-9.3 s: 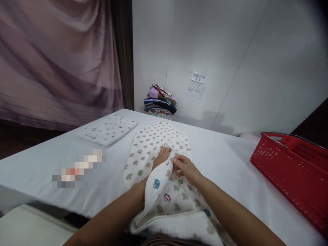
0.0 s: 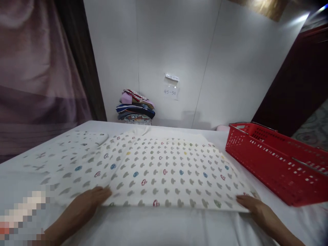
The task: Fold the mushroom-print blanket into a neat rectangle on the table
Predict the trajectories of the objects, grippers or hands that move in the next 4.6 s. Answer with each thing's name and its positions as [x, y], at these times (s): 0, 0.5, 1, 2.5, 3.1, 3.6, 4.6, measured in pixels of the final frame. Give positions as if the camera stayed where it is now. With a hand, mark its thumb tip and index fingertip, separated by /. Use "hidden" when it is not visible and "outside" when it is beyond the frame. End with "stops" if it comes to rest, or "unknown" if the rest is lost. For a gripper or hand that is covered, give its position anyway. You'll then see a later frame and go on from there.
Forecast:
mushroom-print blanket: [156, 172] [156, 184] [169, 174] [156, 170] [144, 182] [137, 182] [145, 181]
right hand: [247, 202]/[236, 199] [244, 203]/[235, 195] [211, 147]/[208, 145] [207, 146]/[206, 145] [178, 162]/[177, 163] [166, 166]/[168, 163] [180, 203]/[176, 204]

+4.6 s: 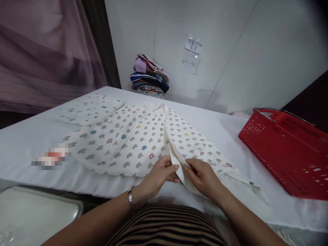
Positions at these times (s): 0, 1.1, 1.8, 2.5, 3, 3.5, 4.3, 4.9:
mushroom-print blanket: [156, 145] [153, 142] [173, 147] [184, 151] [195, 149] [199, 146] [197, 145] [199, 145]
left hand: [182, 166]/[180, 164] [191, 160]/[196, 149] [189, 131]/[192, 130] [194, 109]/[193, 110] [206, 104]/[203, 105] [211, 99]/[206, 101] [225, 96]/[220, 98] [245, 93]/[237, 96]
right hand: [186, 168]/[182, 168] [199, 164]/[192, 157] [232, 175]/[228, 163] [260, 191]/[257, 189] [281, 186]/[286, 191] [297, 199]/[292, 192] [279, 192]/[271, 189] [271, 196]/[263, 189]

